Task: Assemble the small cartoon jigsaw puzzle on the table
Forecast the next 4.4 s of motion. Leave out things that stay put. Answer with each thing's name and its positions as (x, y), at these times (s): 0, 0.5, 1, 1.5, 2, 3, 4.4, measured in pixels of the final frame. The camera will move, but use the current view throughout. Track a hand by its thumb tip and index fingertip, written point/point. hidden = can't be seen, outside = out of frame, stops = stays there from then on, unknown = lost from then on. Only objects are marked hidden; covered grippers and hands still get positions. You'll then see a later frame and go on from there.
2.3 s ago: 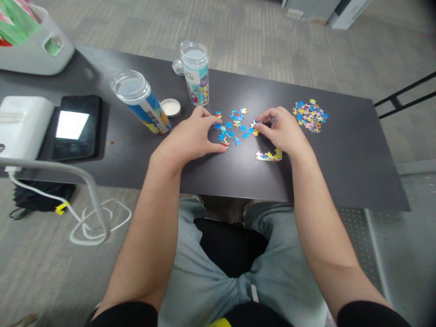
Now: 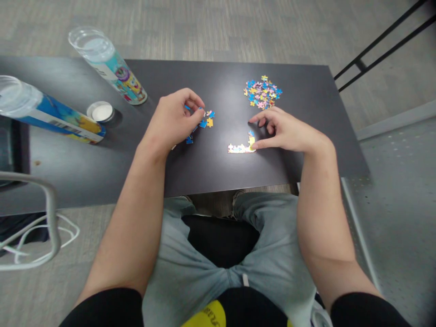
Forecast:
white and blue puzzle piece: (211, 114) (211, 114) (211, 114) (211, 115) (214, 116) (227, 127) (224, 117)
left hand: (203, 115)/(202, 111) (197, 120)/(200, 116) (195, 127)/(196, 113) (178, 128)/(180, 114) (166, 124)/(164, 113) (215, 132)/(218, 127) (187, 119)/(180, 118)
right hand: (248, 151)/(248, 128) (237, 145)/(240, 128) (219, 140)/(221, 128) (213, 125)/(205, 115) (215, 119)/(218, 117) (228, 133)/(229, 128) (224, 115)/(223, 113)

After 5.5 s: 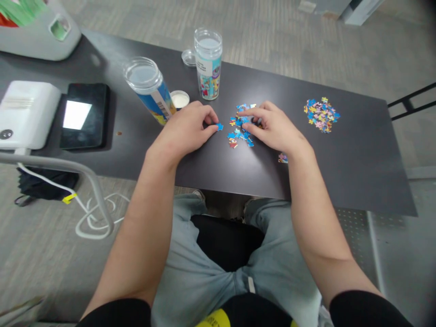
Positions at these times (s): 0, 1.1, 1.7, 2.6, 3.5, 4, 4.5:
red and white striped puzzle piece: (233, 144) (233, 144) (233, 144) (233, 144) (233, 144) (233, 152) (236, 152)
blue and red puzzle piece: hidden hidden hidden (274, 144) (265, 142) (254, 136) (257, 137)
left hand: (217, 130)/(216, 127) (245, 109)/(238, 105) (243, 115)/(240, 110) (276, 141)/(272, 132) (231, 130)/(222, 123) (233, 151)/(223, 135) (237, 158)/(231, 147)
right hand: (244, 128)/(236, 118) (285, 138)/(280, 132) (299, 143)/(294, 134) (290, 142)/(283, 135) (264, 146)/(271, 140) (251, 133)/(256, 129) (255, 131)/(256, 128)

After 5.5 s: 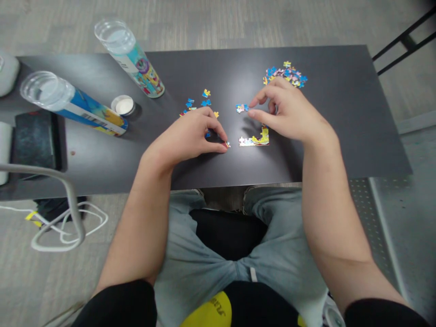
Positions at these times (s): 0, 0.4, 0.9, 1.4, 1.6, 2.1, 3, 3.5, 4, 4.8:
red and white striped puzzle piece: (228, 144) (238, 141) (240, 141) (235, 144) stops
blue and red puzzle piece: (215, 127) (215, 127) (215, 127) (215, 127) (215, 127) (215, 127) (218, 134) (229, 142) stops
left hand: (225, 150)/(224, 143) (237, 146)/(233, 139) (242, 149)/(236, 140) (221, 121)/(214, 122) (209, 117)/(199, 116) (199, 129)/(192, 125) (218, 140)/(219, 134) (229, 147)/(229, 141) (231, 142)/(228, 136) (180, 117)/(177, 115)
right hand: (246, 114)/(245, 113) (246, 118)/(243, 114) (243, 123)/(241, 116) (238, 137)/(236, 125) (238, 139)/(237, 125) (222, 131)/(222, 126) (233, 148)/(238, 135) (238, 146)/(239, 134) (232, 141)/(240, 131) (227, 121)/(233, 118)

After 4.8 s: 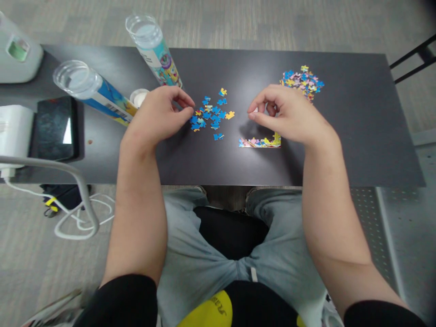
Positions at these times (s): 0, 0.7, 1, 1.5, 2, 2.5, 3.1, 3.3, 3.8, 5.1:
white and blue puzzle piece: hidden hidden hidden hidden (253, 109) (251, 112) (250, 113) (250, 113) (250, 114) (248, 120)
left hand: (196, 113)/(193, 111) (196, 114)/(199, 108) (197, 116)/(199, 113) (201, 112)/(200, 110) (196, 105)/(199, 107) (198, 111)/(199, 110) (202, 110)/(201, 107) (204, 105)/(203, 104) (210, 101)/(206, 102) (213, 98)/(206, 102)
right hand: (243, 120)/(248, 117) (225, 107)/(229, 108) (231, 113)/(236, 115) (238, 115)/(245, 113) (251, 112)/(257, 109) (248, 117)/(256, 113) (247, 120)/(254, 111) (247, 115)/(253, 112) (248, 114)/(257, 109) (241, 121)/(251, 118)

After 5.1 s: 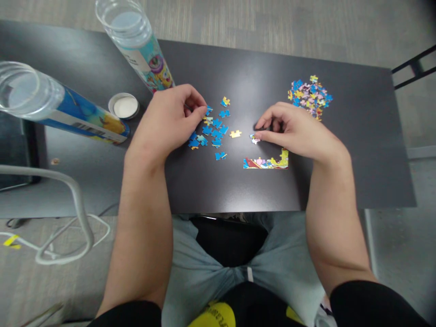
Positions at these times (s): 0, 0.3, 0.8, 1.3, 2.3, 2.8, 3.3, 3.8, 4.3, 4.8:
white and blue puzzle piece: (255, 138) (254, 138) (259, 124) hidden hidden hidden hidden (263, 127) stops
blue puzzle piece with orange tip: (194, 144) (194, 144) (194, 144) (194, 144) (199, 151) (204, 160) (228, 166) (231, 161) (230, 166) (240, 162)
yellow and blue puzzle piece: (225, 102) (225, 102) (225, 102) (225, 102) (228, 104) (245, 120) (247, 134) stops
left hand: (215, 110)/(206, 112) (217, 107)/(205, 108) (209, 117)/(210, 113) (199, 116)/(193, 115) (197, 156)/(196, 150) (202, 157)/(194, 160) (223, 163)/(216, 165) (229, 167)/(230, 160) (230, 171)/(230, 161) (238, 167)/(234, 161)
right hand: (247, 139)/(258, 134) (247, 143)/(255, 137) (257, 124)/(262, 122) (252, 127)/(253, 124) (239, 122)/(231, 103) (251, 130)/(243, 123) (253, 151)/(243, 134) (257, 158)/(248, 140) (252, 157)/(246, 138) (246, 165)/(239, 138)

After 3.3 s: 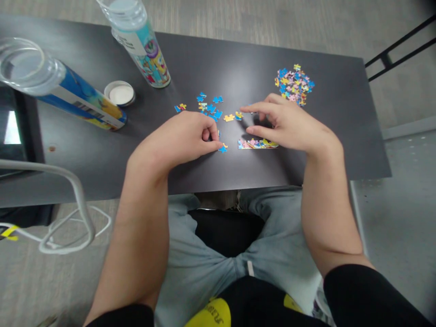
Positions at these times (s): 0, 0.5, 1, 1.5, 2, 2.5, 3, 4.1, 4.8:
blue puzzle piece with orange tip: (223, 148) (225, 144) (225, 147) (234, 144) stops
yellow and blue puzzle piece: (239, 115) (240, 116) (240, 116) (240, 116) (240, 116) (240, 116) (236, 123) (199, 143) (199, 143)
red and yellow puzzle piece: (183, 106) (183, 106) (183, 106) (183, 106) (183, 106) (183, 106) hidden (188, 110) (227, 141)
left hand: (218, 146)/(212, 148) (224, 149)/(224, 144) (225, 152)/(224, 144) (233, 149)/(228, 145) (235, 150)/(231, 145) (239, 142)/(233, 139) (216, 124)/(212, 121) (189, 111)/(184, 109) (220, 139)/(218, 132)
right hand: (245, 133)/(235, 118) (249, 139)/(240, 124) (245, 138)/(239, 122) (239, 147)/(231, 123) (245, 145)/(233, 122) (242, 127)/(238, 116) (240, 129)/(237, 125) (203, 134)/(201, 132) (222, 143)/(230, 144)

